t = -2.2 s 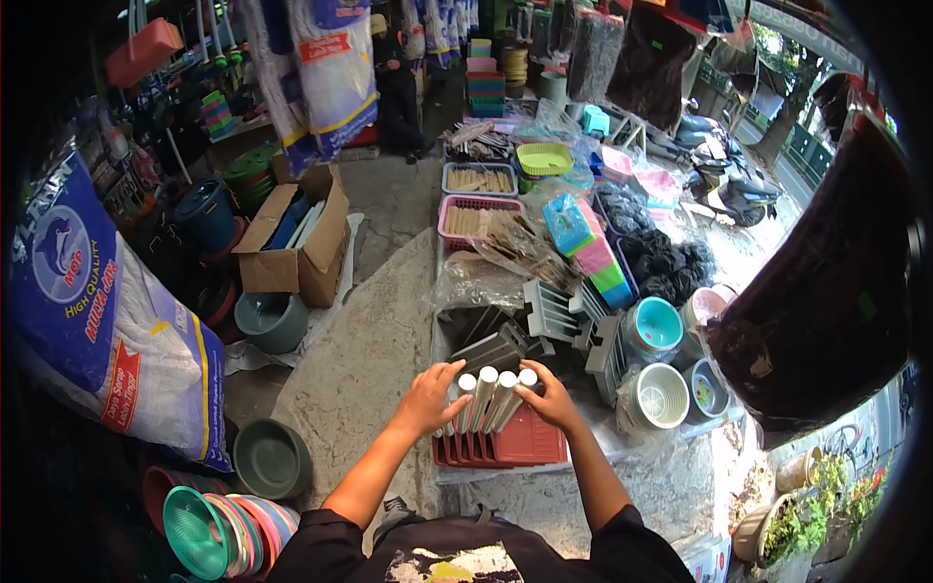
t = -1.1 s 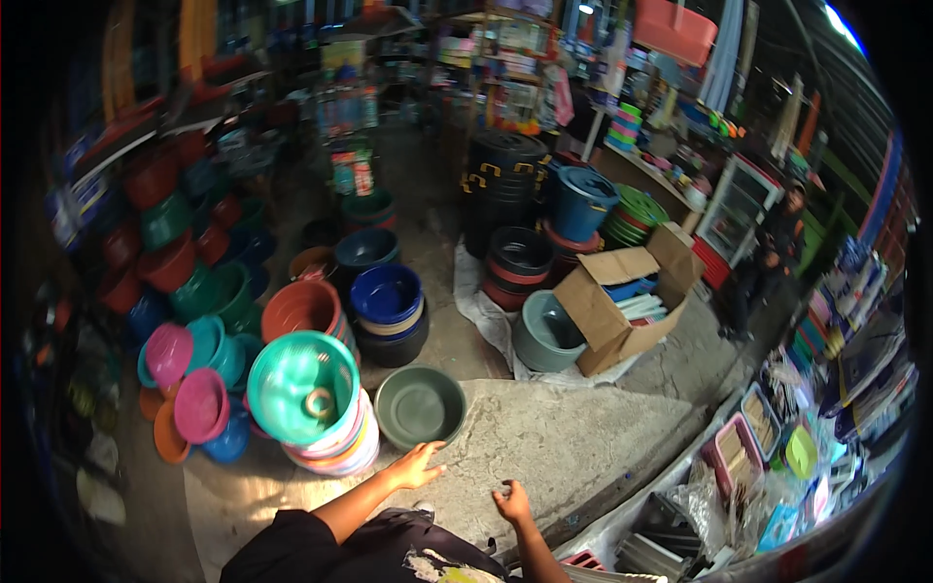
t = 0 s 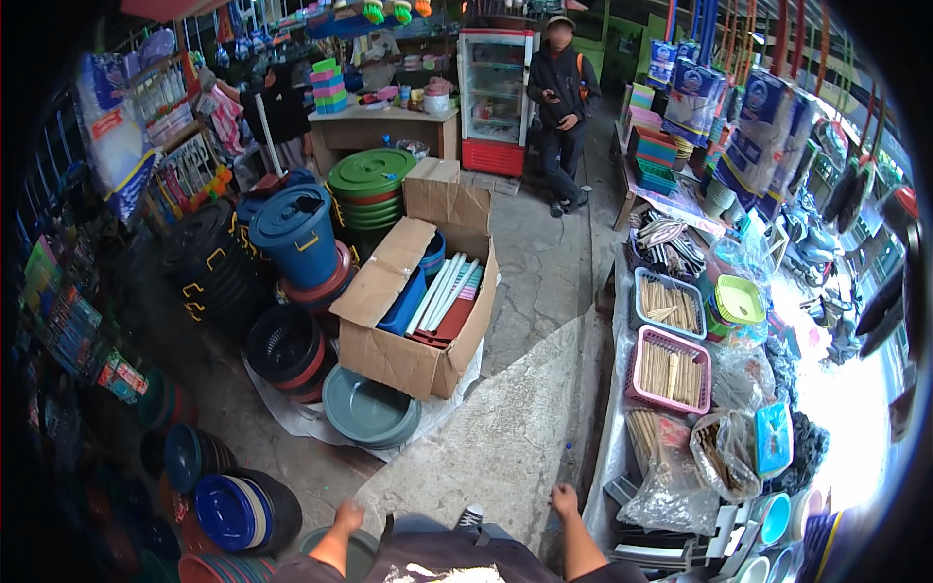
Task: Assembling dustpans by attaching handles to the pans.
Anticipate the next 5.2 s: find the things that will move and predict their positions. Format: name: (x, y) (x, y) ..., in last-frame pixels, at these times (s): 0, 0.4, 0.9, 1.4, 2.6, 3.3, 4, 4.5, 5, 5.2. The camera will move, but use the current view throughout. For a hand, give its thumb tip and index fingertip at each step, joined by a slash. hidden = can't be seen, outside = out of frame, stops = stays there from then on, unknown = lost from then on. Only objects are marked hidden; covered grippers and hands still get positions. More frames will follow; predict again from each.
cardboard box: (420, 296) (420, 296) (420, 296) (420, 296) (394, 272) stops
left hand: (367, 511)/(357, 505) (416, 442)/(408, 438) (426, 357)/(423, 358) (431, 325)/(422, 329) (343, 261)/(326, 262) (358, 266)/(340, 266) (358, 263)/(346, 266) (351, 269)/(334, 262) (357, 272)/(340, 264) (367, 274)/(353, 270)
right hand: (549, 489)/(548, 491) (538, 427)/(539, 429) (550, 353)/(551, 358) (485, 289)/(487, 293) (384, 234)/(380, 228) (417, 260)/(413, 256) (431, 273)/(427, 271) (439, 281)/(435, 279) (451, 291)/(447, 289) (457, 293)/(452, 292)

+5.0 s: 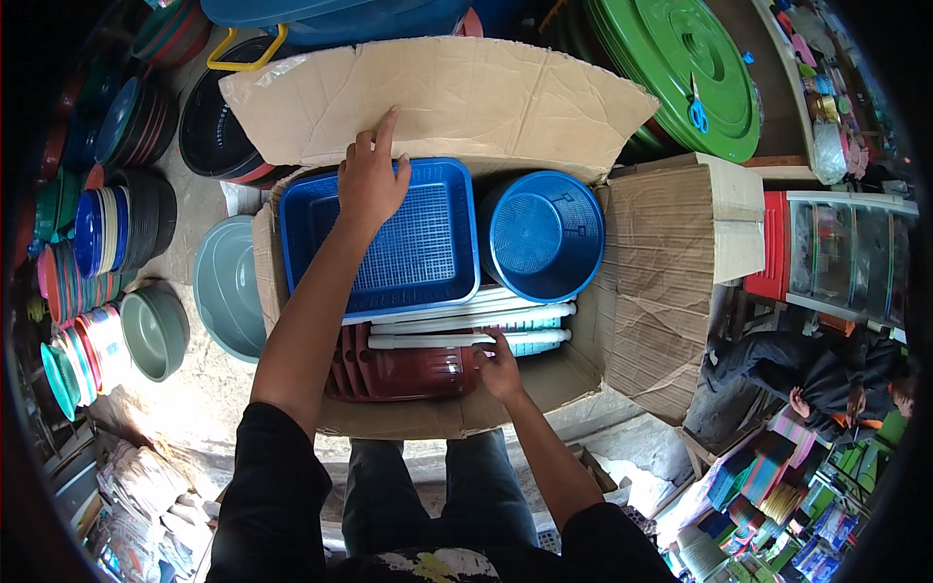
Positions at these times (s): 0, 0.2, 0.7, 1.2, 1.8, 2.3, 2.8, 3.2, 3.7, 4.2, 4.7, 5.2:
red dustpan pan: (423, 369) (423, 369) (415, 370) (421, 380) (401, 390) (321, 401) (239, 387) (205, 382) (230, 368) (241, 367) (166, 322) (196, 266)
white dustpan handle: (466, 340) (466, 340) (465, 337) (461, 349) (467, 405) (463, 466) outside outside outside outside outside outside
left hand: (401, 157)/(392, 111) (404, 190)/(394, 152) (384, 378)/(366, 358) (384, 370)/(356, 350) (355, 401)/(346, 394) (286, 411)/(261, 374) (225, 430)/(181, 382) (250, 461)/(207, 432) (265, 442)/(238, 424) (264, 429)/(226, 398) (190, 365)/(146, 332) (231, 370)/(153, 324)
right hand: (474, 351)/(484, 331) (477, 359)/(484, 339) (469, 352)/(465, 331) (468, 353)/(463, 337) (475, 403)/(472, 385) (466, 463)/(471, 435) outside/(522, 538) outside/(556, 555) outside/(526, 544) (517, 574)/(545, 535) (733, 572)/(744, 537) (776, 582)/(755, 568)

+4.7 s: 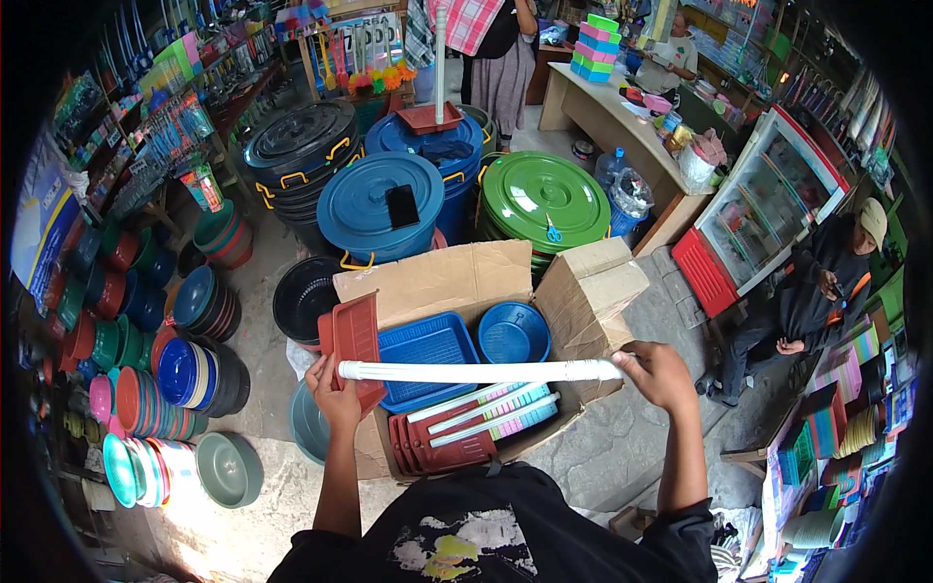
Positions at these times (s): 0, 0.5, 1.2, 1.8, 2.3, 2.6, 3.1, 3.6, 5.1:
red dustpan pan: (351, 347) (367, 329) (391, 337) (423, 346) (428, 373) (433, 338) (511, 314) (536, 325) (369, 488)
white dustpan handle: (481, 372) (496, 379) (504, 442) (524, 451) (541, 410) (544, 407) (567, 422) (570, 445) (372, 460)
left hand: (351, 375)/(336, 354) (371, 379)/(334, 358) (389, 391)/(387, 387) (412, 395)/(409, 392) (415, 382)/(406, 371) (442, 384)/(442, 351) (540, 407)/(555, 385) (552, 419)/(574, 402) (364, 521)/(350, 511)
right hand: (614, 363)/(631, 362) (657, 351)/(649, 365) (606, 491)/(619, 470) (612, 484)/(621, 476) (688, 406)/(674, 414) (674, 422)/(663, 423) (599, 437)/(585, 441) (597, 457)/(584, 459) (404, 390)/(414, 388)

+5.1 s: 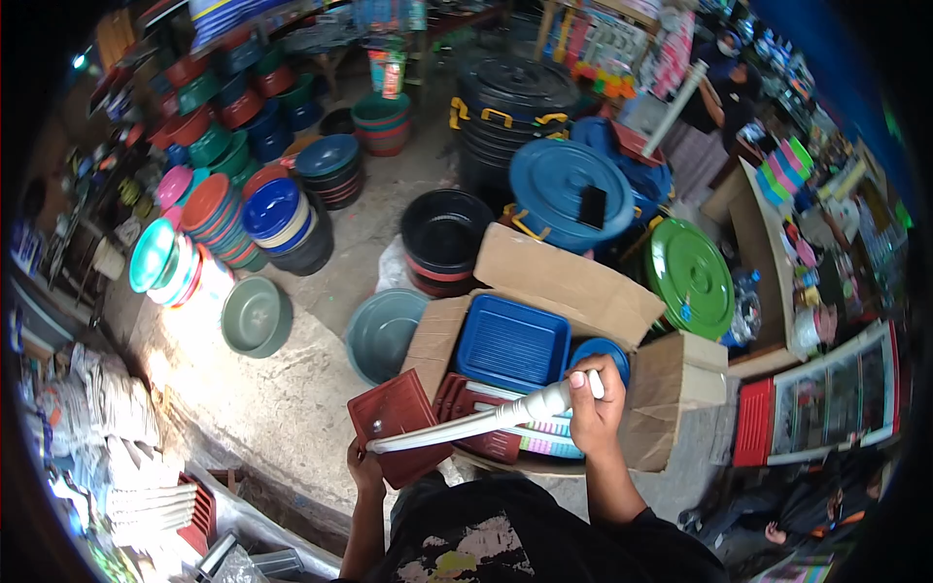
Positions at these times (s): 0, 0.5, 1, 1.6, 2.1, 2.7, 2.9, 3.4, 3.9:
red dustpan pan: (398, 427) (319, 441) (279, 458) (198, 433) (181, 454) (161, 491) (164, 520) (164, 544) (174, 542)
white dustpan handle: (488, 420) (337, 401) (232, 383) (126, 346) (91, 389) (67, 469) (92, 514) (161, 556) (176, 556)
left hand: (373, 452)/(365, 436) (279, 465)/(277, 465) (234, 468)/(237, 475) (160, 440)/(165, 449) (148, 465)/(157, 475) (134, 501)/(146, 510) (126, 507)/(139, 519) (120, 507)/(120, 519) (127, 507)/(129, 518)
right hand: (569, 376)/(573, 378) (346, 323)/(354, 328) (191, 293)/(197, 299) (92, 284)/(94, 287) (58, 360)/(59, 358) unknown

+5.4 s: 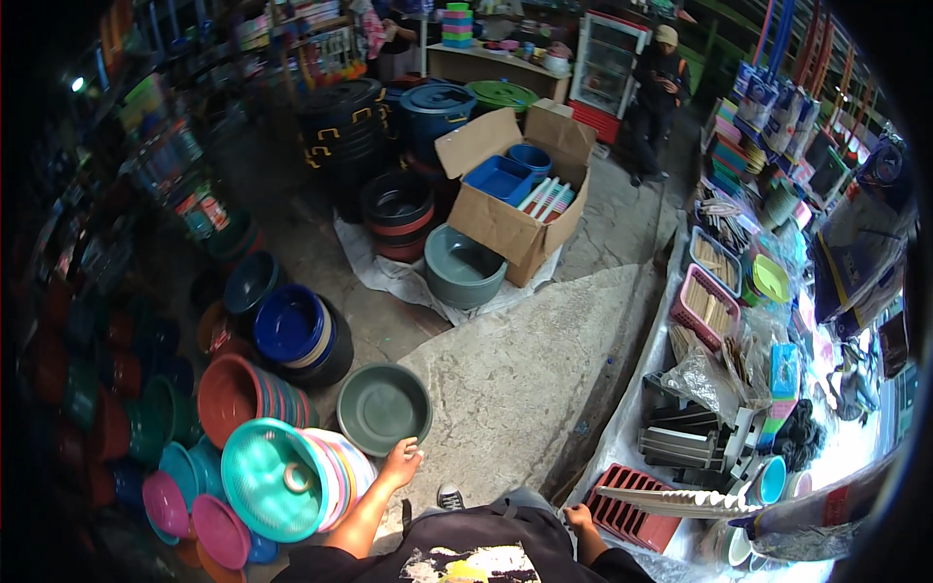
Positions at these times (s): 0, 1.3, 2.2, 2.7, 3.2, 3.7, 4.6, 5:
red dustpan pan: (551, 208) (551, 208) (551, 208) (551, 217) (552, 219) (552, 208) (547, 165) (539, 162)
white dustpan handle: (553, 203) (553, 203) (553, 203) (555, 204) (555, 205) (567, 173) (579, 131) (578, 122)
left hand: (423, 454)/(415, 439) (502, 302)/(492, 304) (554, 237)/(548, 244) (552, 245)/(539, 250) (539, 250)/(525, 253) (544, 231)/(539, 239) (544, 186)/(531, 188) (534, 177)/(522, 176)
right hand: (561, 510)/(561, 516) (613, 293)/(614, 298) (582, 206)/(580, 209) (563, 216)/(556, 216) (564, 220)/(555, 220) (573, 192)/(566, 194) (582, 150)/(571, 154) (579, 142)/(568, 143)

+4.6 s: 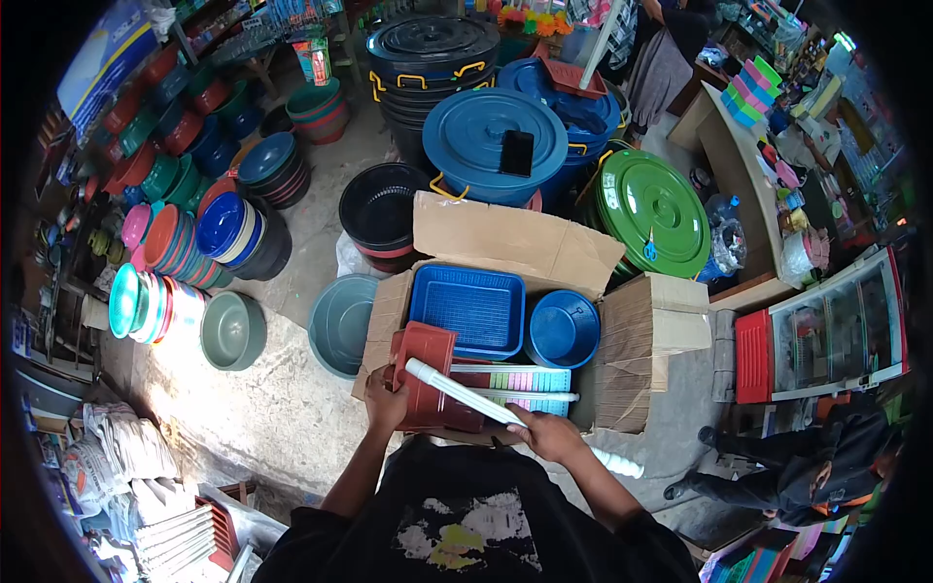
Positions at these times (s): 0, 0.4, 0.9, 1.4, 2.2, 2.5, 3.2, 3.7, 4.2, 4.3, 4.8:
red dustpan pan: (429, 379) (410, 363) (405, 335) (406, 337) (388, 298) (426, 275) (450, 253) (541, 284) (597, 361) (601, 371) (593, 328)
white dustpan handle: (518, 420) (517, 414) (505, 413) (507, 420) (506, 384) (531, 412) (570, 446) (550, 429) (543, 454) (541, 461) (544, 438)
left hand: (404, 387)/(390, 367) (400, 365)/(386, 347) (396, 362)/(381, 340) (399, 364)/(383, 341) (378, 326)/(355, 310) (408, 336)/(389, 314) (447, 314)/(449, 308) (498, 365)/(465, 335) (546, 461)/(545, 444) (547, 470)/(547, 454) (536, 413)/(534, 389)
right hand: (512, 429)/(512, 407) (511, 424)/(512, 398) (499, 423)/(503, 395) (495, 425)/(499, 399) (637, 416)/(633, 432) (663, 455)/(655, 457) (677, 530)/(665, 520) (625, 486)/(614, 483) (562, 462)/(551, 457) (556, 464)/(545, 460) (578, 474)/(571, 471)

